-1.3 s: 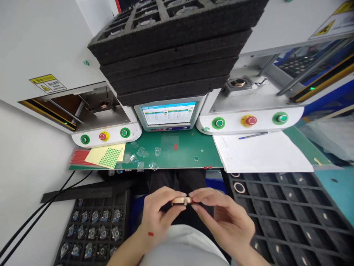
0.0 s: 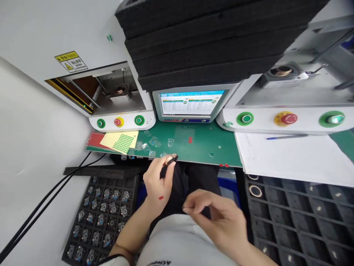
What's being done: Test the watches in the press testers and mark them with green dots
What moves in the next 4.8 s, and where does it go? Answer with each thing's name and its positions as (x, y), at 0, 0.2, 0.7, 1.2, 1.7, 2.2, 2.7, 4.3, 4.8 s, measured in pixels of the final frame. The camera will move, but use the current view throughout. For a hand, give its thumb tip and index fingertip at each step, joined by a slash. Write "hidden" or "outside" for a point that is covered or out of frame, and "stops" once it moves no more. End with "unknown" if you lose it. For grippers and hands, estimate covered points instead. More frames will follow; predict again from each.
rose-gold watch case with black face: (170, 160) (169, 161) (150, 165) (146, 167) (171, 173) (181, 175) (186, 176) hidden hidden
rose-gold watch case with black face: (282, 71) (282, 71) (282, 71) (282, 71) (282, 71) (282, 71) (282, 71) (282, 71) (294, 48)
clear protective film: (171, 142) (171, 142) (171, 142) (169, 142) (180, 185) (182, 181) hidden hidden hidden
small red sticker: hidden (166, 205) (139, 200) (133, 203) (150, 207) (161, 220) (166, 218) hidden hidden
left hand: (172, 162)/(175, 158) (169, 163)/(173, 158) (150, 163)/(152, 162) (147, 162)/(151, 161) (175, 169)/(179, 172) (186, 180)/(188, 169) (186, 178)/(191, 166) unknown
right hand: (187, 206)/(194, 216) (169, 204)/(171, 211) (171, 145)/(173, 145) (166, 137)/(168, 138) (183, 183)/(192, 179) (185, 178)/(194, 180) (188, 178)/(192, 171) (294, 53)/(296, 50) (293, 38)/(290, 39)

